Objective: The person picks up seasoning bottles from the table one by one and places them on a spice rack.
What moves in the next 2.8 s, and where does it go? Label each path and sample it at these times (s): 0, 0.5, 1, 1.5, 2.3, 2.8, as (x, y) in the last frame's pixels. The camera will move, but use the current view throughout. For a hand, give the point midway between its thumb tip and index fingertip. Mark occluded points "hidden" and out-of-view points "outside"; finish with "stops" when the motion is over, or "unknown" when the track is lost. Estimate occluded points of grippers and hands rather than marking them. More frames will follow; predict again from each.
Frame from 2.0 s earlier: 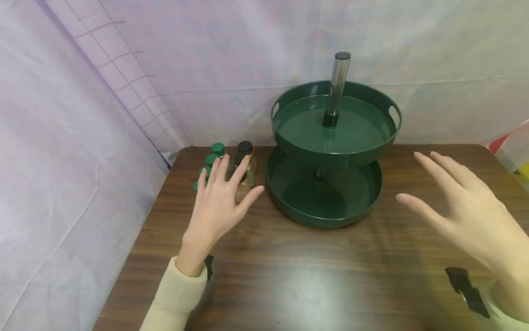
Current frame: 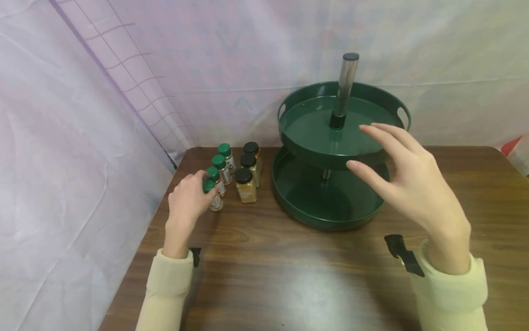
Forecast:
green-capped bottle of beige seasoning: (213, 196) (212, 196) (214, 196) (211, 190) (210, 169) (227, 150)
left hand: (210, 183) (207, 186) (209, 185) (204, 180) (201, 158) (213, 137)
right hand: (353, 148) (353, 160) (355, 158) (358, 158) stops

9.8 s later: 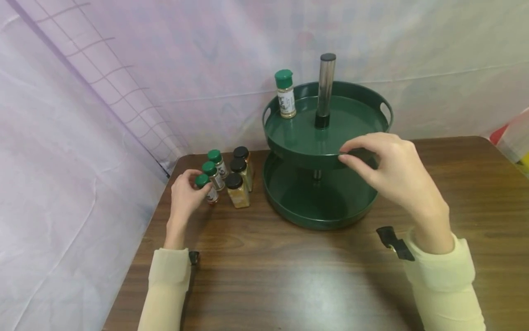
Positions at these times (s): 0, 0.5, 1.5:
green-capped bottle of red seasoning: (207, 189) (207, 189) (199, 165)
left hand: (203, 179) (202, 179) (193, 154)
right hand: (338, 157) (352, 153) (347, 154)

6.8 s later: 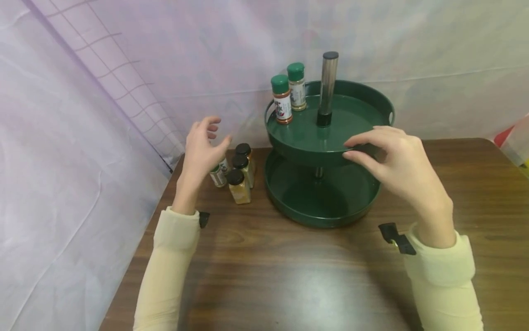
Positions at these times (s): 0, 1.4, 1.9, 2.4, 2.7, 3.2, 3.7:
green-capped bottle of tan powder: (217, 177) (217, 173) (216, 172) (209, 168) (208, 153) (217, 125) (240, 101)
left hand: (224, 129) (211, 163) (211, 162) (204, 155) (201, 139) (210, 108) (232, 81)

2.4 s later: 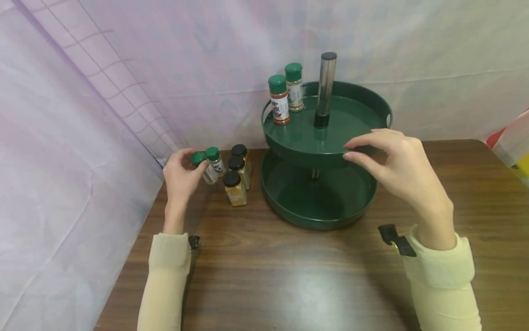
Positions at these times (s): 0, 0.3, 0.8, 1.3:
green-capped bottle of tan powder: (205, 169) (204, 154) (214, 126) (238, 101)
left hand: (200, 156) (197, 140) (206, 108) (230, 80)

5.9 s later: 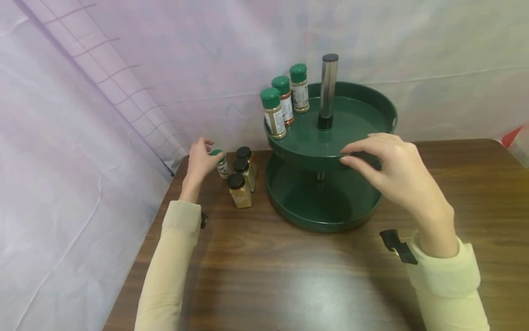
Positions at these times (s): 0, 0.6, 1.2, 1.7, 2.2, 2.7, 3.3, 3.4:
green-capped bottle of pale seasoning: (221, 164) (221, 165) (217, 160) (205, 150) (211, 137) (228, 127) (268, 111) (280, 106)
left hand: (217, 148) (217, 153) (211, 149) (197, 137) (199, 120) (212, 107) (245, 86) (254, 83)

